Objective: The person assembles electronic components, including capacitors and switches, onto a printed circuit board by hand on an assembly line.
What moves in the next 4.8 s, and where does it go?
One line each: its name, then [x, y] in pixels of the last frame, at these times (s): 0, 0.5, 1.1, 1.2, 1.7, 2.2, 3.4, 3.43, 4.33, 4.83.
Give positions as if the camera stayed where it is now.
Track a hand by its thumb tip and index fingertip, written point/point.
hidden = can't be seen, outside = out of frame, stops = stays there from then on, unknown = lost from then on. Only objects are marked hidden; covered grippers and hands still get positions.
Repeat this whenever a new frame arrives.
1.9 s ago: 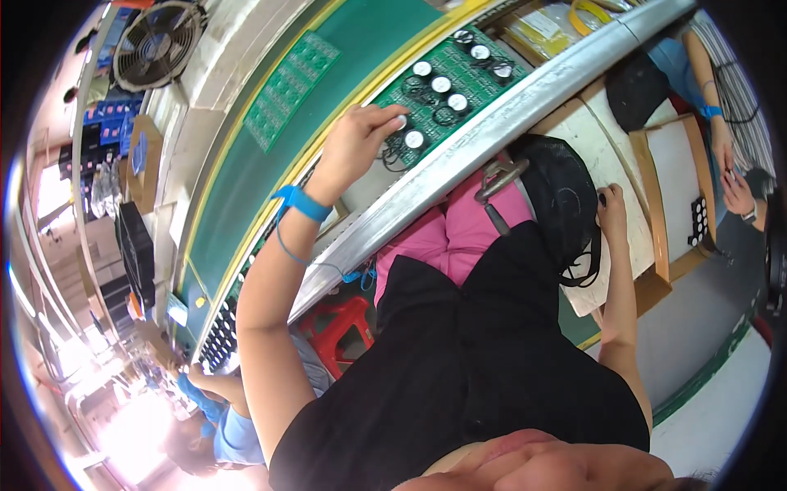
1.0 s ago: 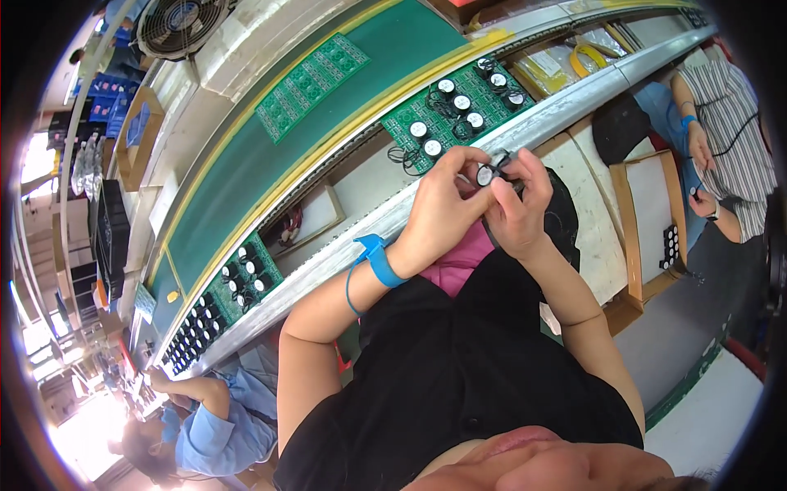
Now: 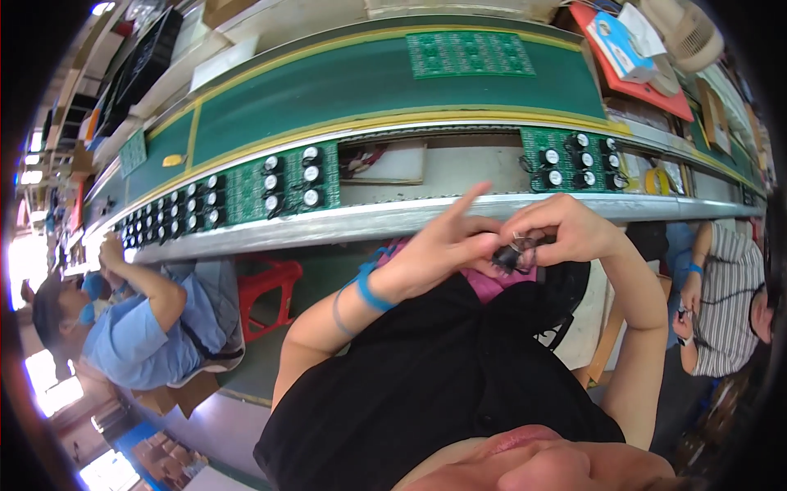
green circuit board with capacitors: [573, 161] [573, 161] [573, 161] [573, 161] [581, 163] [656, 173] stops
green circuit board with capacitors: [283, 183] [288, 180] [412, 162] [423, 162] [460, 160] [532, 160] [580, 160] stops
black capacitor with wire loop: [509, 257] [558, 140] [556, 141] [553, 141] [639, 153] stops
black capacitor with wire loop: hidden hidden hidden hidden [600, 285] [586, 309] [581, 199] [575, 193] [562, 176] [564, 179]
left hand: [486, 236]/[480, 182] [250, 217]/[240, 202] [371, 211]/[363, 191] [383, 210]/[377, 190] [421, 210]/[424, 192] [486, 206]/[492, 187] [519, 217]/[528, 202] stops
right hand: [529, 248]/[506, 234] [556, 143]/[554, 126] [552, 145]/[552, 128] [552, 142]/[549, 127] [610, 178]/[610, 152] [588, 315]/[588, 306] [584, 219]/[585, 195] [577, 209]/[576, 185] [560, 189]/[560, 174] [635, 231]/[645, 208]

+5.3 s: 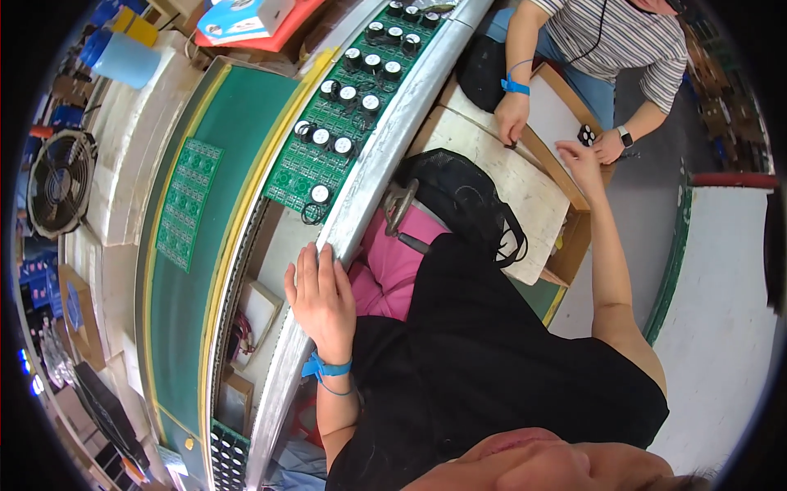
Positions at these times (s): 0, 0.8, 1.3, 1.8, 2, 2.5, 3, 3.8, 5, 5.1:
black capacitor with wire loop: [510, 145] [493, 152] [405, 230] [356, 278] [300, 183] [307, 176] [308, 179] [309, 179] [296, 189] [296, 189]
left hand: [332, 263]/[325, 246] [330, 263]/[323, 246] [405, 260]/[380, 226] [352, 273]/[335, 244] [327, 285]/[302, 271] [315, 300]/[298, 293] [315, 302]/[301, 294] [315, 302]/[304, 294] [305, 303]/[304, 294] [308, 303]/[304, 294]
right hand: [558, 151]/[555, 142] [490, 152]/[495, 138] [420, 239]/[403, 221] [380, 272]/[347, 258] [323, 182]/[294, 170] [322, 173]/[301, 167] [320, 175]/[303, 169] [322, 170]/[297, 173] [485, 163]/[482, 152] [490, 156]/[488, 148]

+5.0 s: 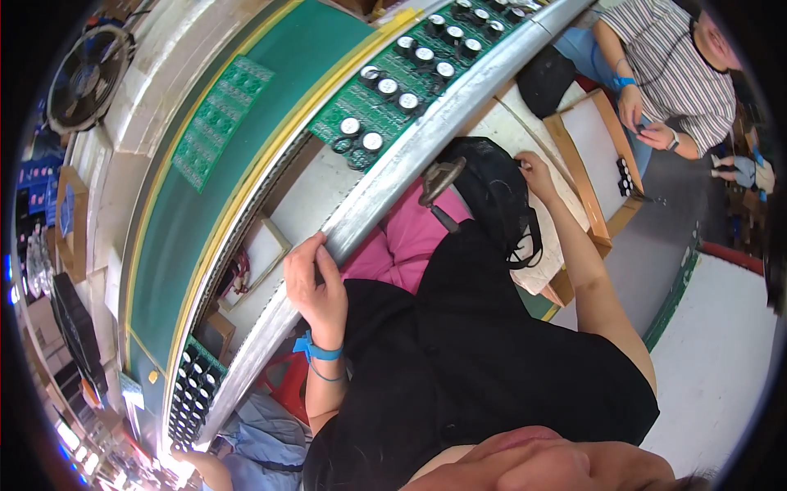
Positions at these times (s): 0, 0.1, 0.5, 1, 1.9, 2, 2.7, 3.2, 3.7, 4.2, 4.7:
green circuit board with capacitors: [382, 97] [382, 97] [382, 97] [382, 97] [382, 97] [382, 97] [382, 97] [382, 97] [499, 4] outside outside
green circuit board with capacitors: [199, 374] [199, 374] [199, 374] [199, 374] [199, 374] [199, 374] [199, 374] [199, 374] [218, 320] [303, 206] [303, 206]
green circuit board with capacitors: hidden hidden hidden [189, 404] [189, 404] [189, 404] [189, 404] [186, 402] [196, 367] [246, 274] [246, 274]
green circuit board with capacitors: hidden hidden hidden [179, 436] [179, 436] [179, 436] [179, 436] [179, 436] [179, 436] [179, 436] [190, 388]
black capacitor with wire loop: [519, 162] [526, 159] [506, 94] [348, 94] [346, 96] [350, 91] hidden hidden hidden hidden hidden
left hand: [319, 250]/[320, 240] [322, 250]/[322, 239] [322, 246]/[320, 235] [332, 251]/[329, 242] [335, 248]/[333, 239] [335, 246]/[335, 236] [213, 432]/[205, 438] [203, 419]/[190, 423] [218, 387]/[202, 389] [273, 355]/[255, 358] [208, 415]/[201, 419]
right hand: [517, 167]/[517, 156] [524, 162]/[524, 153] [516, 96]/[497, 77] [343, 104]/[347, 85] [343, 105]/[338, 93] [348, 99]/[340, 88] [410, 39]/[399, 36] outside outside [377, 246]/[347, 259] [296, 331]/[255, 320]

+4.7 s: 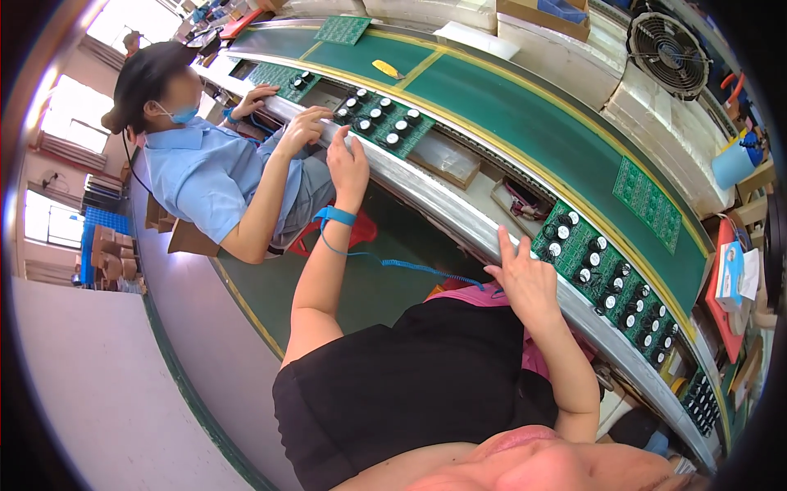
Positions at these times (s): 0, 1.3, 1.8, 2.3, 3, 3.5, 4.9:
bare green circuit board: [648, 204] [648, 204] [648, 204] [648, 204] [637, 193] [635, 197] [582, 257]
green circuit board with capacitors: [692, 368] [692, 368] [692, 368] [722, 423] [725, 427] hidden hidden
green circuit board with capacitors: [700, 395] [700, 395] [700, 395] [713, 411] [719, 416] hidden hidden
green circuit board with capacitors: [654, 328] [689, 369] [702, 388] [704, 394] [710, 402] hidden hidden
green circuit board with capacitors: [592, 259] [642, 310] [674, 346] [685, 367] [697, 380] hidden hidden
green circuit board with capacitors: [382, 120] [540, 219] [607, 272] [647, 319] [669, 345] [672, 354] [672, 354]
left hand: [355, 138]/[346, 127] [470, 170]/[474, 172] [553, 229]/[553, 228] [621, 298]/[619, 295] [606, 147]/[603, 142] [612, 158]/[610, 151] [550, 227]/[547, 213]
right hand: [490, 273]/[504, 232] [552, 345]/[570, 332] [547, 335]/[559, 321] [578, 303]/[592, 307] [646, 303]/[647, 301] [659, 220]/[670, 219] [583, 402]/[590, 395]

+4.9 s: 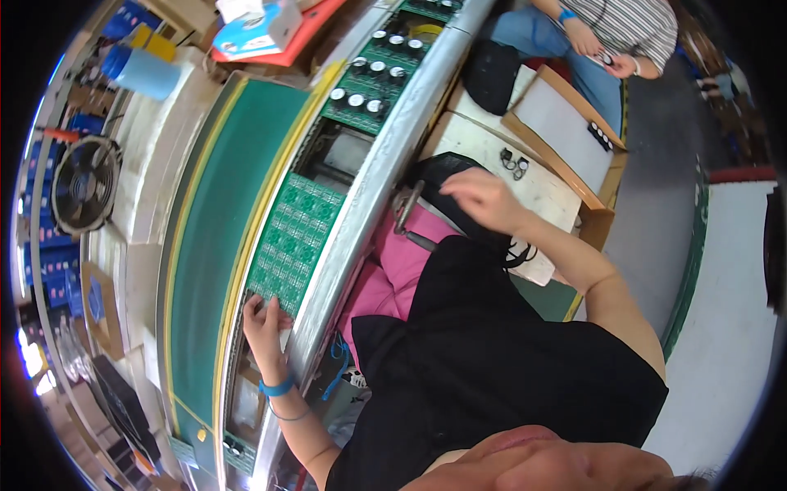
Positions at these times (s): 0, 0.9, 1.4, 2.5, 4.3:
black capacitor with wire loop: [520, 167] hidden hidden [396, 212] [363, 164]
black capacitor with wire loop: [507, 157] hidden hidden [386, 229] [387, 290]
left hand: [271, 299]/[263, 296] [308, 297]/[299, 287] [379, 225]/[389, 195] [392, 264]/[375, 235] [353, 303]/[370, 280]
right hand: [459, 196]/[448, 190] [487, 143]/[477, 132] [421, 232]/[388, 235] [383, 225]/[349, 204] [365, 173]/[344, 162]

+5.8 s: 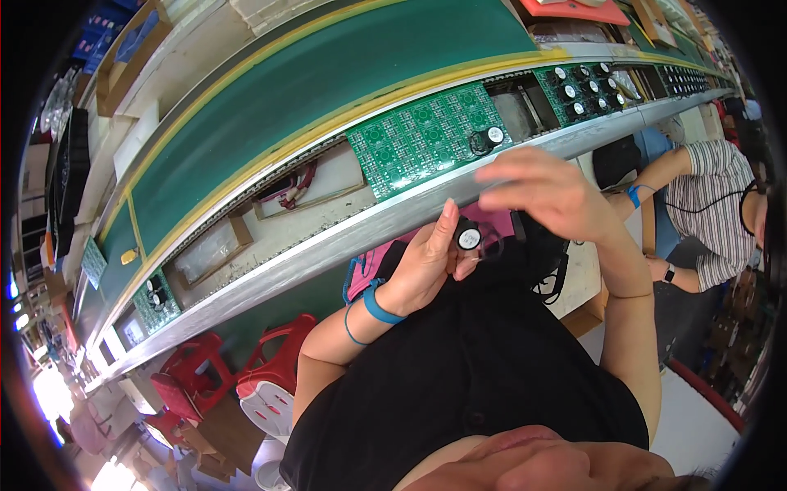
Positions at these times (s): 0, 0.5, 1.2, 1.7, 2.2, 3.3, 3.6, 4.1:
black capacitor with wire loop: [469, 237] [457, 275] [492, 126] [483, 119] stops
bunch of black wired capacitors: [576, 230] [576, 230] [576, 230] [576, 230] [576, 230] [569, 226] [584, 229] [532, 224]
left hand: [444, 202]/[479, 230] [438, 203]/[461, 246] [421, 214]/[443, 267] [391, 211]/[387, 213] [391, 209]/[387, 209] [380, 212]/[378, 210] [432, 229]/[435, 225] [533, 226]/[531, 203]
right hand: [512, 193]/[487, 183] [476, 277]/[468, 266] [503, 137]/[489, 117] [492, 126]/[479, 107] [490, 127]/[477, 112] [559, 233]/[574, 215] [575, 229]/[585, 219] [527, 244]/[544, 192]

